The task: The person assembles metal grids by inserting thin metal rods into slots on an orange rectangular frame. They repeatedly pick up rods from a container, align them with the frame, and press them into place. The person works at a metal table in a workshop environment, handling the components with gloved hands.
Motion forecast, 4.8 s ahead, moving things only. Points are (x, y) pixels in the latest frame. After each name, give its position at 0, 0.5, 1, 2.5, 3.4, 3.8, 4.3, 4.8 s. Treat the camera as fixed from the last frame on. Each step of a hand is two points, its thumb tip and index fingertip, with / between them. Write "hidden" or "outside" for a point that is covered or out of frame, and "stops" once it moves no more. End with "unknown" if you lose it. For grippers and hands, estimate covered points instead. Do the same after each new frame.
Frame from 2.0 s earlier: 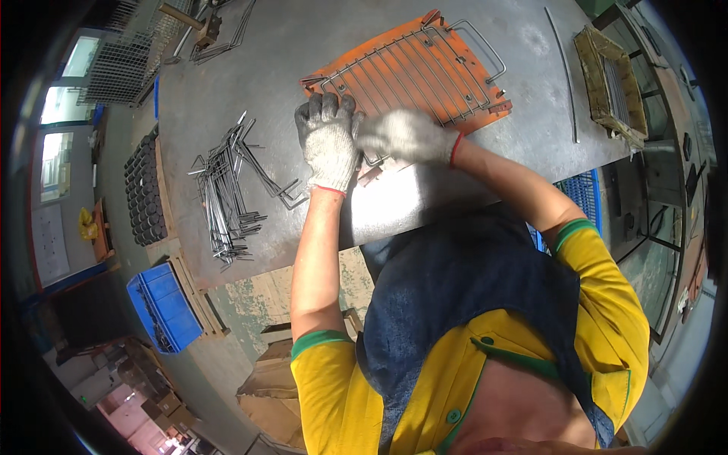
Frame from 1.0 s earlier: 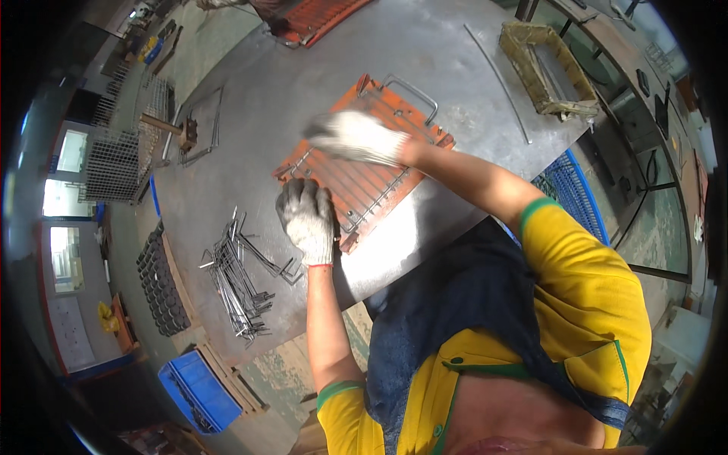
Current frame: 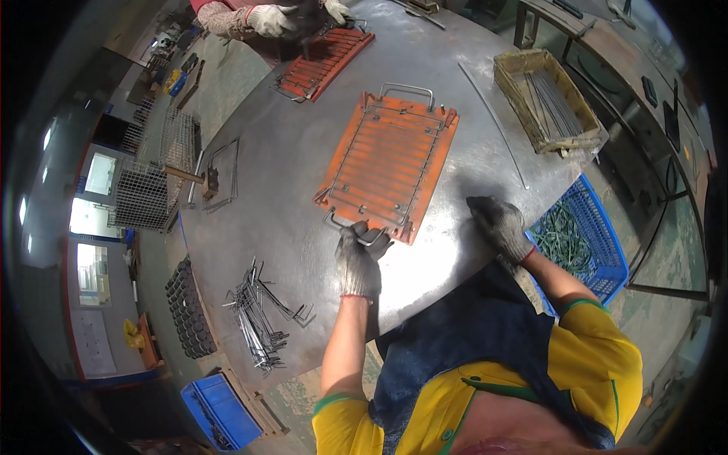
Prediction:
orange rectangular jig with wire grid: (387, 167) (367, 22) (367, 22) (367, 22) (367, 22) (367, 22) (367, 22) hidden
orange rectangular jig with wire grid: (324, 63) (324, 63) (324, 63) (354, 211) (370, 224) (370, 218) (366, 221) (364, 221)
bundle of thin straight metal rods: hidden hidden hidden (529, 90) (559, 73) (547, 84) (544, 89) (534, 88)
left hand: (342, 229)/(364, 226) (390, 174)/(390, 170) (330, 230)/(321, 228) (322, 273)/(310, 271) (311, 278)/(300, 270) (311, 274)/(303, 268) (309, 272)/(299, 264) (310, 273)/(297, 265)
right hand: (475, 213)/(472, 202) (480, 206)/(475, 196) (481, 204)/(477, 194) (528, 105)/(539, 101) (551, 81)/(550, 83) (541, 94)/(549, 96) (541, 92)/(548, 94) (543, 100)/(546, 101)

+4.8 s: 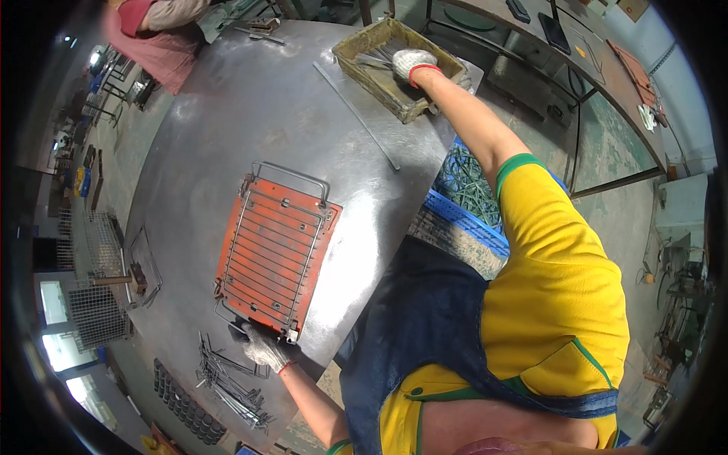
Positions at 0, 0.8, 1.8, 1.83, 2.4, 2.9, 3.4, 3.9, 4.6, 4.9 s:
bundle of thin straight metal rods: (389, 60) (306, 263) (311, 275) (306, 275) (274, 222) (284, 233) (286, 236) (278, 253) stops
left hand: (248, 327)/(236, 323) (315, 258)/(295, 237) (310, 278)/(315, 272) (303, 272)/(311, 269) (263, 218)/(275, 212) (278, 217)/(259, 205) (289, 225)/(274, 204) (291, 252)/(274, 231) (274, 293)/(256, 271) (266, 296)/(248, 280)
right hand: (402, 68)/(406, 67) (331, 275)/(336, 269) (329, 292)/(323, 281) (327, 292)/(320, 281) (315, 245)/(303, 245) (318, 233)/(304, 227) (304, 182)/(303, 171) (316, 182)/(299, 169) (305, 171)/(304, 163) (304, 173)/(302, 163)

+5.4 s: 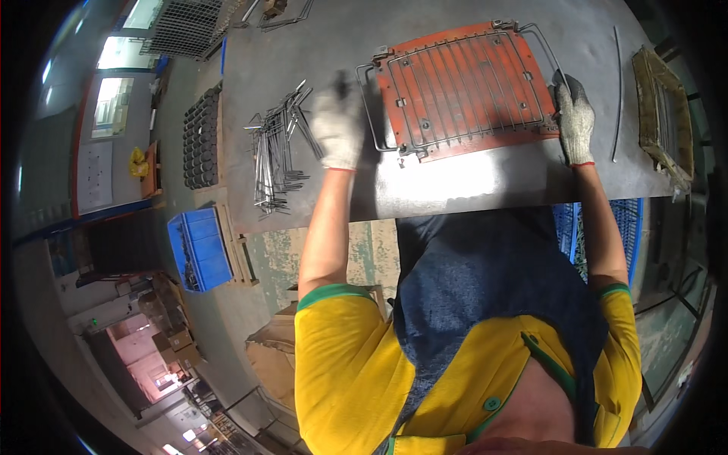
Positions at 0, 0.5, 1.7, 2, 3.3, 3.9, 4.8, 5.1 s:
bent metal wire: hidden (311, 133) (331, 122) (410, 99) (524, 86) (525, 73) stops
bent metal wire: hidden hidden hidden (335, 150) (335, 150) (335, 150) (327, 129) (318, 146)
left hand: (358, 90)/(348, 82) (295, 124)/(307, 127) (312, 106)/(321, 109) (376, 67)/(392, 65) (525, 81)/(512, 63) (517, 76)/(504, 61) (348, 119)/(338, 119) (353, 165)/(339, 145)
right hand: (562, 85)/(563, 76) (561, 83)/(561, 76) (557, 85)/(559, 77) (565, 108)/(574, 86) (545, 124)/(553, 110) (577, 110)/(578, 94) (584, 133)/(576, 113) (484, 195)/(476, 176)

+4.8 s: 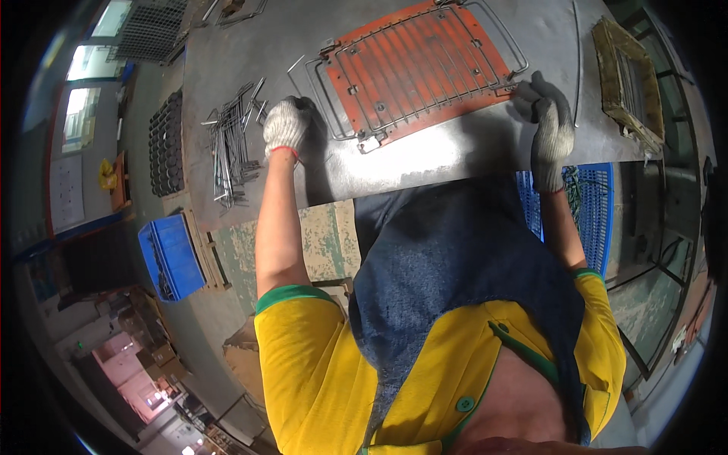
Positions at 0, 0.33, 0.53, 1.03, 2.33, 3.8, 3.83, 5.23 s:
orange rectangular jig with wire grid: (415, 71) (415, 71) (415, 71) (415, 71) (415, 71) (412, 65) (411, 65) (463, 41)
bent metal wire: (298, 89) (298, 89) (298, 89) (314, 142) (347, 91) (371, 85) stops
bent metal wire: (279, 114) (270, 131) (252, 137) (264, 152) stops
left hand: (301, 104)/(292, 106) (308, 150)/(293, 131) (284, 148)/(273, 130) (365, 200)/(356, 179) (362, 90)/(343, 93) (351, 87)/(342, 75) (331, 86)/(320, 76) (391, 83)/(346, 69)
right hand: (540, 97)/(532, 79) (439, 166)/(429, 148) (420, 184)/(405, 163) (409, 199)/(403, 188) (376, 162)/(369, 145) (382, 126)/(384, 115) (386, 126)/(387, 114) (500, 73)/(502, 67)

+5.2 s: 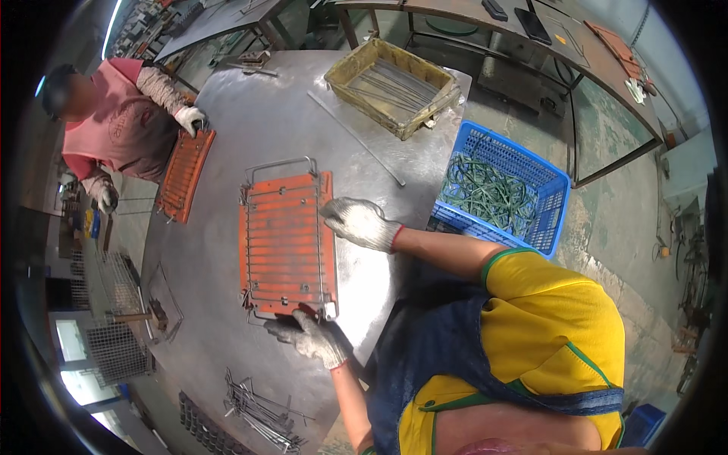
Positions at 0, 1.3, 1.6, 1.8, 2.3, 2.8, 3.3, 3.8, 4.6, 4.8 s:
orange rectangular jig with wire grid: (185, 173) (185, 173) (185, 173) (215, 247) (215, 260) (279, 279) (293, 292) (297, 287) (293, 281) (293, 281)
orange rectangular jig with wire grid: (289, 245) (206, 126) (206, 126) (206, 126) (206, 126) (206, 126) (206, 126) (206, 126) hidden hidden
bundle of thin straight metal rods: hidden hidden hidden hidden hidden (383, 85) (388, 69) (399, 54) (311, 293) (319, 300)
left hand: (293, 309)/(264, 324) (310, 287)/(287, 284) (245, 292)/(235, 307) (227, 279)/(228, 301) (247, 308)/(242, 311) (284, 356)/(276, 353) (280, 359)/(270, 365) (271, 355)/(261, 352) (312, 298)/(308, 283) (324, 304)/(315, 293)
right hand: (331, 225)/(328, 215) (357, 202)/(349, 198) (358, 205)/(352, 198) (358, 206)/(351, 200) (354, 194)/(344, 178) (393, 93)/(396, 87) (395, 73)/(398, 73) (395, 61)/(397, 62) (341, 306)/(349, 297) (336, 305)/(338, 300)

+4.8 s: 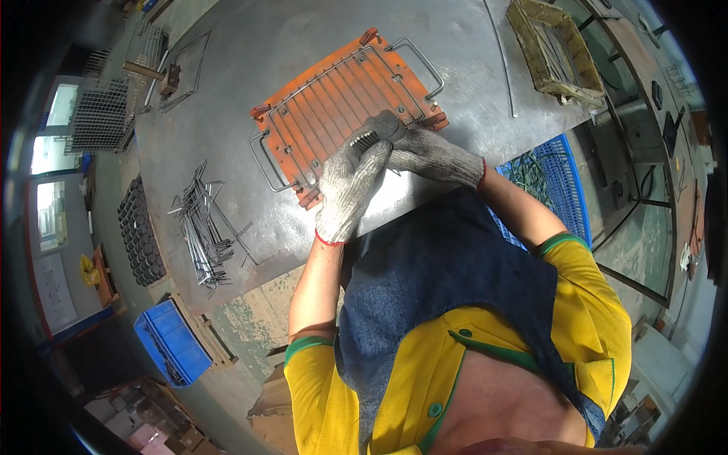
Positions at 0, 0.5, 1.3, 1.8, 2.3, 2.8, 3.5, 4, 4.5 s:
bundle of thin straight metal rods: (370, 143) (363, 135) (365, 85) (385, 108) (357, 116) (342, 122) (348, 111) stops
left hand: (385, 147)/(378, 131) (386, 134)/(390, 133) (367, 80)/(348, 78) (394, 89)/(386, 64) (374, 104)/(369, 79) (344, 122)/(334, 96) (319, 145)/(308, 120) (316, 148)/(305, 120) (323, 146)/(306, 122)
right hand: (383, 160)/(385, 158) (386, 166)/(381, 161) (377, 133)/(371, 127) (429, 84)/(430, 58) (428, 91)/(426, 74) (427, 75)/(430, 65) (520, 36)/(518, 21) (553, 59)/(556, 62) (548, 24)/(543, 23)

